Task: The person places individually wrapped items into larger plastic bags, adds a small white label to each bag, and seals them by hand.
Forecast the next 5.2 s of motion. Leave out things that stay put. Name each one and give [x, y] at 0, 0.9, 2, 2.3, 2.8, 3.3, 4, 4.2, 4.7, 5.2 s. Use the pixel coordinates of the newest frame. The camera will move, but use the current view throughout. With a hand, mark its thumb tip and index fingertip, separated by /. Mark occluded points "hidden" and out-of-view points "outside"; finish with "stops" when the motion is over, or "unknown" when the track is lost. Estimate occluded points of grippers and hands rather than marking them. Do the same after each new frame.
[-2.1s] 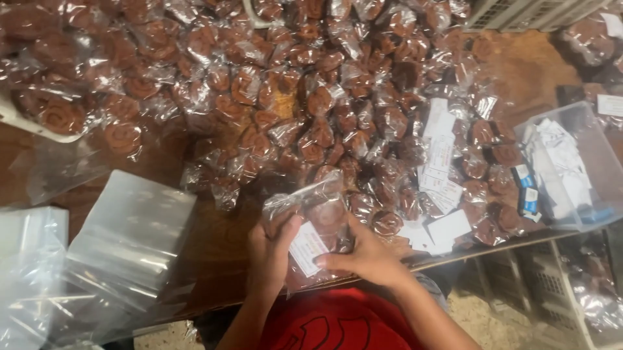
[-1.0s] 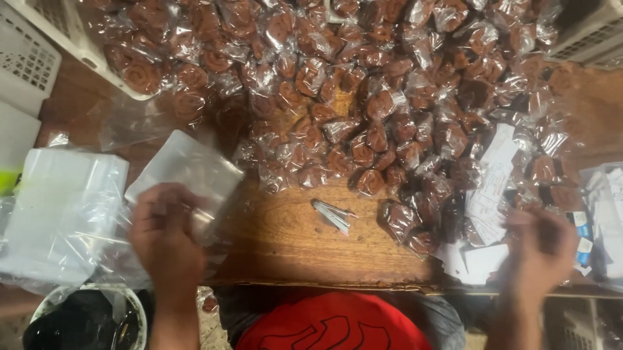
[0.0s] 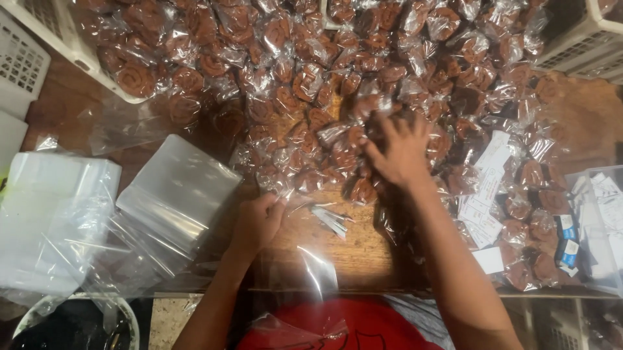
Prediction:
right hand: [367, 143]/[377, 116] [421, 72]/[420, 70] [425, 107]/[427, 89] [428, 88]/[439, 81] [356, 119]/[355, 121] [347, 139]/[355, 117] [358, 127]/[358, 106] [357, 139]/[354, 119] [357, 143]/[356, 126] [359, 144]/[356, 126]

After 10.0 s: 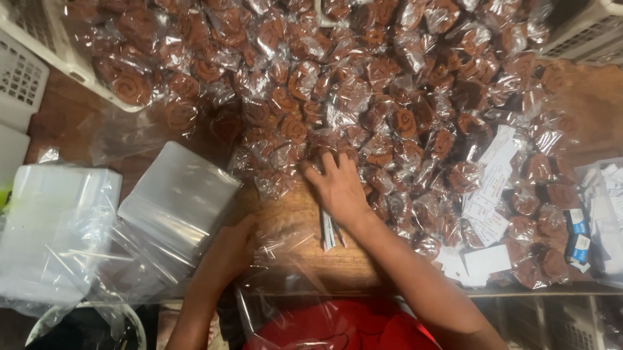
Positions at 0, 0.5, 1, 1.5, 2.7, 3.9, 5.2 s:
clear plastic bag: [287, 284] [294, 276] [313, 281] [328, 277] [316, 279] [314, 279] [300, 264]
wrapped brown swirl roll: [321, 162] [301, 201] [298, 215] [289, 226] [299, 237] [299, 237] [286, 250]
wrapped brown swirl roll: hidden hidden [342, 161] [342, 161] [320, 160] [318, 154] [299, 247]
left hand: [256, 238]/[261, 234] [268, 224]/[264, 230] [281, 227]/[287, 217] [293, 245]/[295, 220] [275, 216]/[280, 211] [271, 220]/[279, 216] [296, 218]/[302, 214]
right hand: [318, 178]/[308, 170] [296, 225]/[287, 213] [299, 228]/[297, 203] [296, 237]/[289, 230] [300, 188]/[304, 160] [314, 177]/[321, 167] [280, 276]/[281, 261]

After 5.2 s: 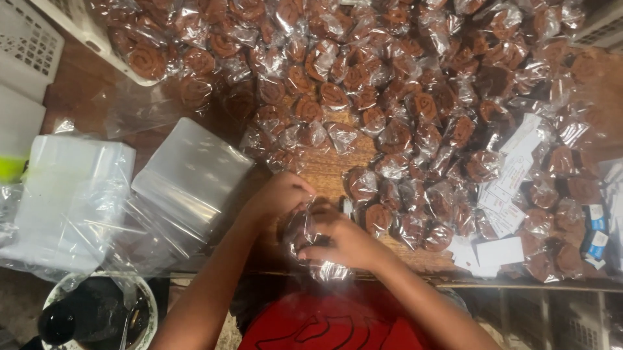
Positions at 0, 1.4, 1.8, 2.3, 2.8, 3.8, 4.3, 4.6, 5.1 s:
clear plastic bag: [313, 243] [312, 201] [313, 199] [315, 198] [307, 201] [308, 200] [308, 201] [314, 200] [316, 200]
wrapped brown swirl roll: [299, 229] [312, 180] [313, 180] [313, 179] [296, 187] [300, 181] [305, 181] [308, 182] [313, 182]
wrapped brown swirl roll: [317, 224] [309, 211] [312, 212] [314, 211] [312, 212] [307, 218] [308, 216] [313, 212] [317, 213]
left hand: [310, 198]/[316, 195] [305, 232]/[295, 198] [306, 235]/[301, 204] [308, 234]/[304, 202] [314, 235]/[299, 215] [299, 201]/[284, 167] [295, 186]/[294, 170] [298, 185]/[296, 171] [310, 200]/[299, 176]
right hand: [294, 252]/[296, 239] [327, 218]/[324, 222] [330, 206]/[330, 204] [330, 213]/[335, 222] [306, 233]/[326, 226] [307, 244]/[301, 207] [300, 251]/[306, 204] [308, 231]/[308, 199] [316, 226]/[329, 183]

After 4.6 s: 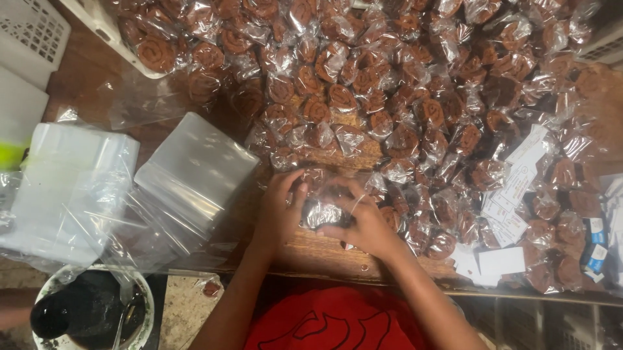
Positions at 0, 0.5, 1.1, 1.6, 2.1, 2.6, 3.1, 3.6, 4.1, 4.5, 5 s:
clear plastic bag: [321, 201] [323, 201] [323, 204] [322, 204] [312, 204] [313, 196] [300, 195] [297, 195] [295, 196] [297, 198] [294, 205]
wrapped brown swirl roll: hidden hidden hidden hidden hidden hidden hidden hidden [398, 73] [365, 151] [359, 164]
left hand: [305, 185]/[303, 171] [317, 201]/[306, 177] [313, 225]/[297, 191] [316, 232]/[304, 187] [303, 208]/[302, 176] [310, 210]/[312, 177] [292, 212]/[298, 176] [292, 210]/[298, 174] [291, 213]/[295, 178] [290, 213]/[299, 176] [346, 223]/[334, 211]
right hand: [315, 232]/[316, 200] [322, 228]/[337, 184] [329, 248]/[331, 194] [319, 244]/[327, 183] [330, 230]/[335, 236] [411, 169]/[429, 127] [434, 131]/[449, 125] [369, 170]/[374, 149] [388, 88]/[395, 72] [368, 166]/[368, 148] [354, 178]/[353, 164]

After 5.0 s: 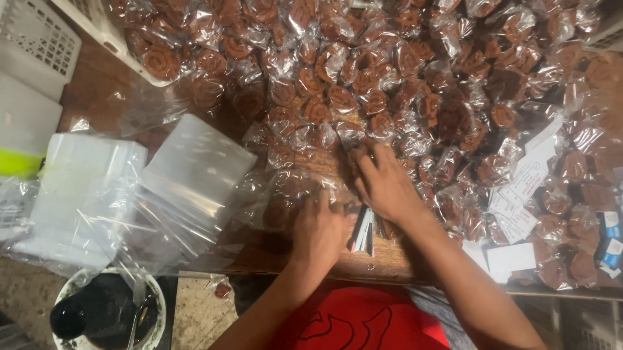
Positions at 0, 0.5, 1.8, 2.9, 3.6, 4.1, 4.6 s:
clear plastic bag: [297, 202] [298, 204] [315, 209] [322, 213] stops
wrapped brown swirl roll: [360, 159] [350, 214] [330, 205] [317, 213] hidden hidden hidden
left hand: [350, 219]/[337, 207] [320, 231]/[326, 182] [331, 214]/[325, 186] [319, 224]/[323, 189] [312, 220]/[319, 193] [318, 222]/[318, 195] [312, 219]/[320, 189]
right hand: [356, 174]/[355, 159] [345, 221]/[349, 190] [310, 220]/[311, 206] [337, 233]/[320, 211] outside unknown

